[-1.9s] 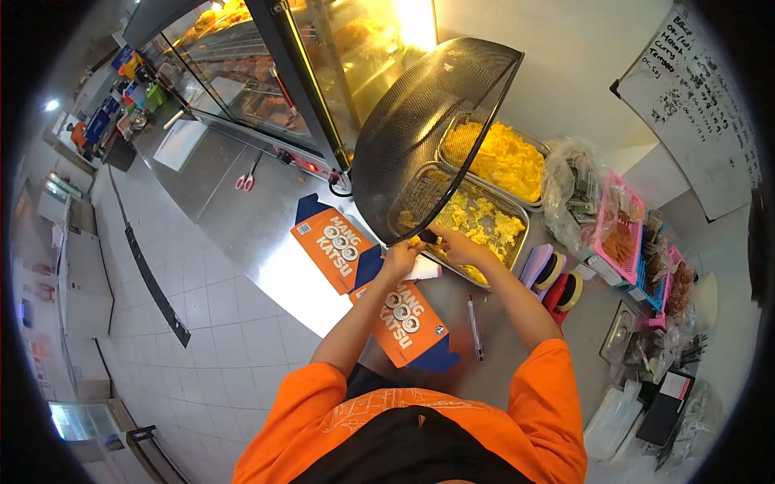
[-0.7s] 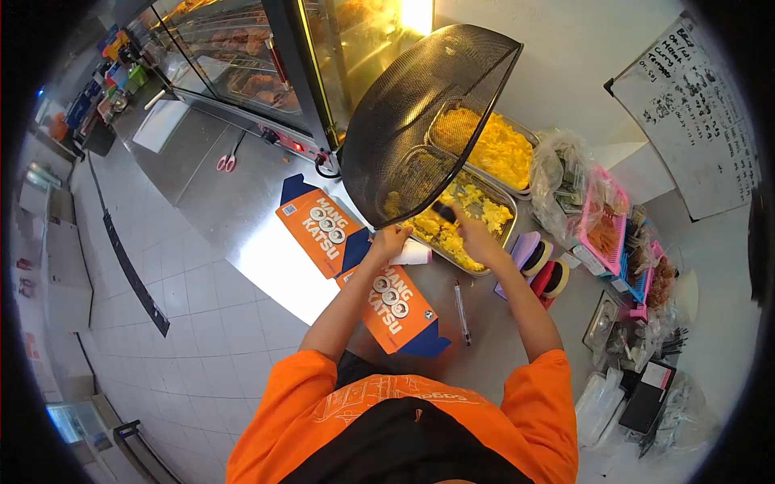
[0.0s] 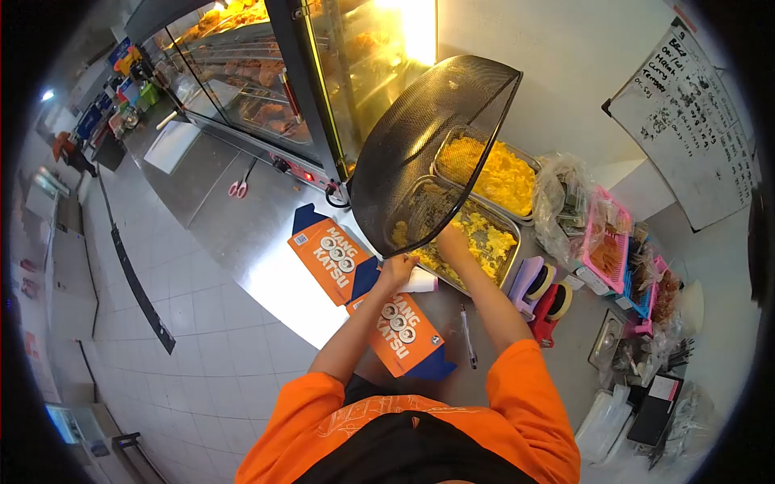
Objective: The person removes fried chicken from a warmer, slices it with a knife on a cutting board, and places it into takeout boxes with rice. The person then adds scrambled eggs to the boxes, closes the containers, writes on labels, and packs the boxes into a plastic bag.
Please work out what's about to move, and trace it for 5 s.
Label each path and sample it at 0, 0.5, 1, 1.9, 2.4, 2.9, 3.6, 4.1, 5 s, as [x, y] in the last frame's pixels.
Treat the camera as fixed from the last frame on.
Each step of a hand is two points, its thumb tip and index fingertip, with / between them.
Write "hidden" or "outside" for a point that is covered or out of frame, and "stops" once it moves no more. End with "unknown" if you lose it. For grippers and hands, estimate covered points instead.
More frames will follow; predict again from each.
black serving scoop: [447, 253] [446, 262] [440, 262] [435, 223] [425, 250] [473, 264] [462, 275] [464, 282] [455, 269]
left hand: [418, 255]/[408, 268] [414, 253]/[404, 265] [415, 255]/[404, 269] [415, 256]/[404, 268] [415, 257]/[403, 269] [415, 257]/[413, 275] [339, 288]/[358, 303] [432, 296]/[422, 288] [435, 308]/[422, 294]
right hand: [443, 234]/[439, 212] [455, 275]/[448, 260] [453, 288]/[443, 260] [434, 241]/[435, 219] [441, 266]/[431, 243] [473, 263]/[471, 255] [459, 280]/[459, 272] [461, 291]/[462, 289] [455, 277]/[458, 274]

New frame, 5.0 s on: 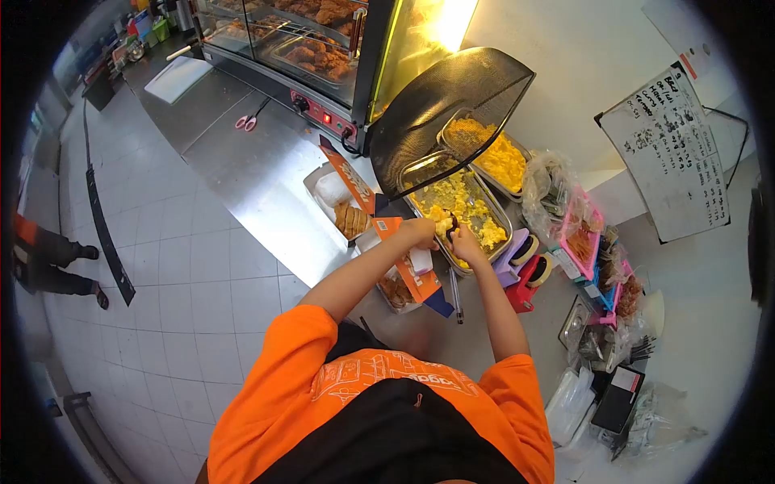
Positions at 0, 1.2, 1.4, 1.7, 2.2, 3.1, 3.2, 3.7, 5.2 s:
black serving scoop: [452, 225] [459, 257] [471, 243] [484, 228] [366, 228] [356, 173] [345, 170] [373, 166] hidden
white paper order receipt: [420, 259] [420, 259] [420, 259] [348, 203] [334, 177] [294, 168] [290, 168] [270, 164] [578, 250]
left hand: [436, 252]/[423, 239] [443, 245]/[426, 243] [440, 242]/[425, 235] [373, 177]/[384, 186] [350, 162]/[365, 149] [309, 167]/[324, 161] [291, 167]/[304, 157] [278, 160]/[287, 152] [562, 252]/[541, 177]
right hand: [451, 232]/[453, 231] [468, 255]/[469, 261] [481, 249]/[482, 254] [496, 237]/[496, 245] [389, 242]/[377, 242] [357, 197]/[364, 169] [353, 198]/[347, 168] [358, 190]/[381, 173] [574, 231]/[572, 225]

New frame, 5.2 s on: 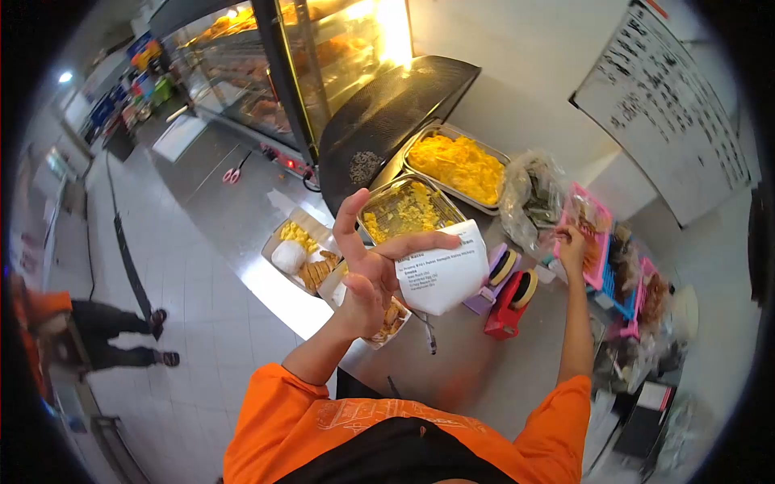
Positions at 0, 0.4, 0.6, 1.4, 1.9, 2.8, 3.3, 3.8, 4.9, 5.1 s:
orange takeout box: [302, 252] [302, 252] [302, 252] [302, 252] [302, 252] [313, 288] [456, 388] [475, 373] stops
orange takeout box: [383, 319] [383, 319] [383, 319] [383, 319] [383, 319] [388, 322] [522, 407] [541, 393] stops
white paper order receipt: [441, 269] [446, 250] [435, 252] [254, 290] [197, 276] hidden hidden [419, 379] [427, 447] [414, 462]
green sauce packets: hidden hidden [537, 212] [381, 325] [298, 260] [498, 385] stops
brown sauce packets: hidden hidden hidden hidden hidden hidden hidden [639, 292] [599, 390] [587, 405]
left hand: [337, 277]/[362, 186] [386, 272]/[367, 189] [372, 266]/[359, 194] [197, 292]/[216, 269] [163, 273]/[175, 263] [290, 253]/[286, 257] [433, 351]/[423, 353] [421, 356]/[414, 356] [427, 441]/[422, 432] [411, 458]/[407, 449]
right hand: [559, 236]/[556, 229] [536, 215]/[534, 210] [545, 205]/[543, 204] [389, 305]/[391, 304] [302, 249]/[302, 237] [418, 364]/[429, 342] [549, 428]/[556, 412] [636, 299]/[641, 297] [604, 389]/[605, 388] [597, 393]/[595, 391]

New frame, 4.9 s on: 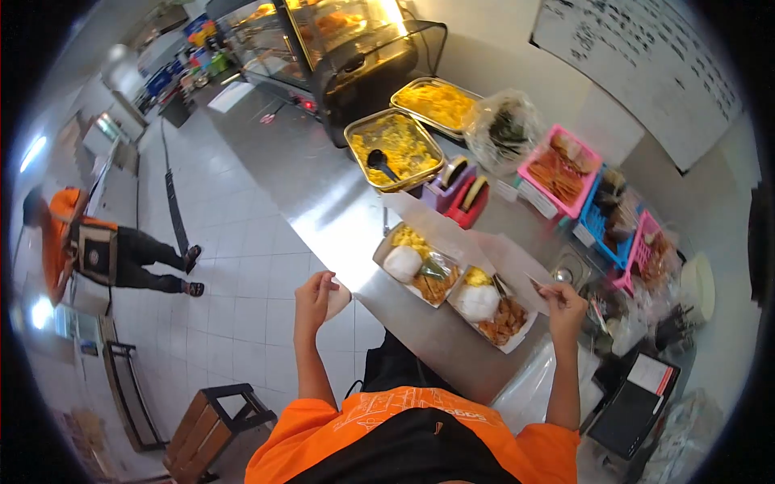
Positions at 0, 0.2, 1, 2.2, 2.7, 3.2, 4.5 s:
white paper order receipt: [335, 298] [321, 315] [321, 324] [304, 366] [310, 365] [314, 359] [312, 355]
brown sauce packets: [541, 290] [517, 291] hidden hidden hidden hidden hidden
left hand: [327, 274]/[332, 276] [312, 292]/[318, 293] [305, 313]/[313, 298] [270, 353]/[281, 339] [274, 350]/[286, 337] [270, 342]/[274, 325] [286, 334]/[290, 317]
right hand: [547, 290]/[549, 289] [526, 278]/[524, 276] [333, 329]/[337, 284] [336, 385]/[323, 368] [342, 384]/[329, 369] [342, 380]/[326, 357] [324, 367]/[321, 360]

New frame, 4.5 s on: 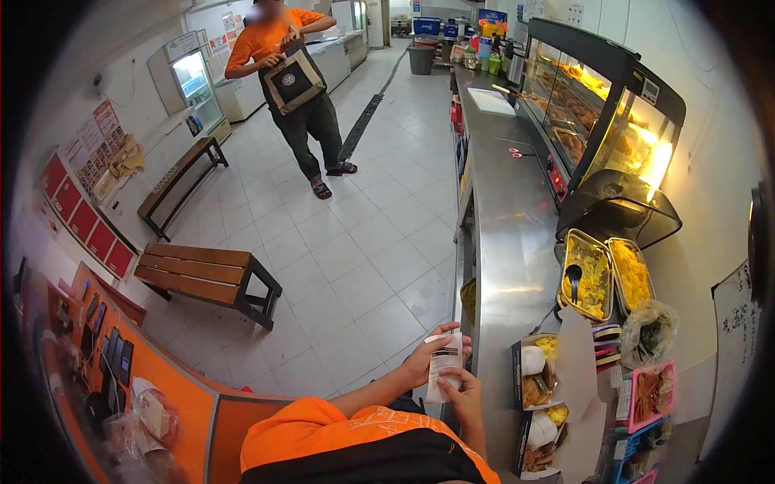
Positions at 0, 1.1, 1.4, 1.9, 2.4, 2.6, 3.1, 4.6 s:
white paper order receipt: [444, 365] [423, 347] [430, 355] [454, 369] [485, 382] [482, 404] [482, 405] [513, 332]
ballpoint pen: hidden hidden hidden hidden [555, 317] [555, 317] hidden [428, 329]
left hand: [451, 335]/[459, 325] [428, 318]/[430, 305] [436, 327]/[439, 314] [461, 345]/[477, 335] [497, 355]/[503, 345] [562, 388]/[582, 369] [543, 432]/[565, 421] [431, 311]/[444, 318]
right hand: [440, 381]/[442, 374] [452, 390]/[457, 375] [450, 392]/[457, 384] [453, 388]/[456, 376] [477, 395]/[480, 384] [485, 406]/[489, 396] [482, 409]/[492, 399] [498, 344]/[520, 331]

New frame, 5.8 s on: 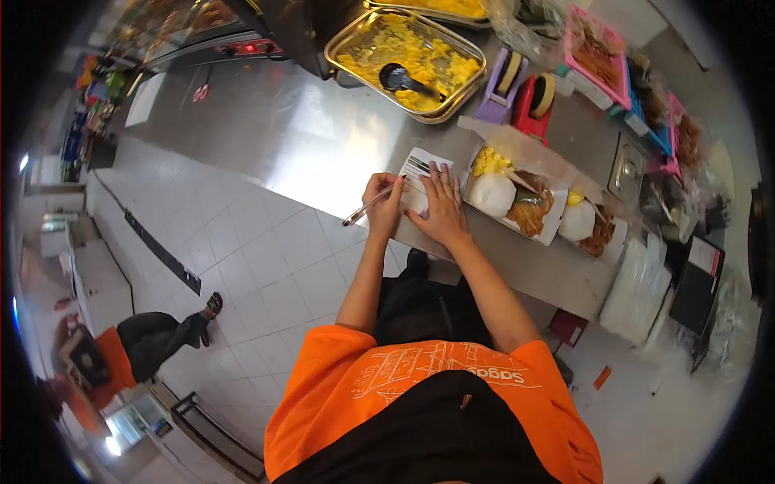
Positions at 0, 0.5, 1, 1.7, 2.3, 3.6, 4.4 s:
orange takeout box: [591, 226] [591, 226] [591, 226] [581, 215] [609, 261] hidden hidden
ballpoint pen: [371, 203] [373, 220] [383, 196] hidden hidden [591, 470] hidden
left hand: [399, 179]/[395, 181] [400, 185]/[395, 191] [394, 177]/[395, 165] [557, 253]/[567, 230] [611, 213]/[608, 189] outside outside
right hand: [411, 211]/[424, 177] [412, 210]/[425, 176] [411, 210]/[429, 183] [619, 257]/[626, 246] [659, 280]/[661, 286] outside outside

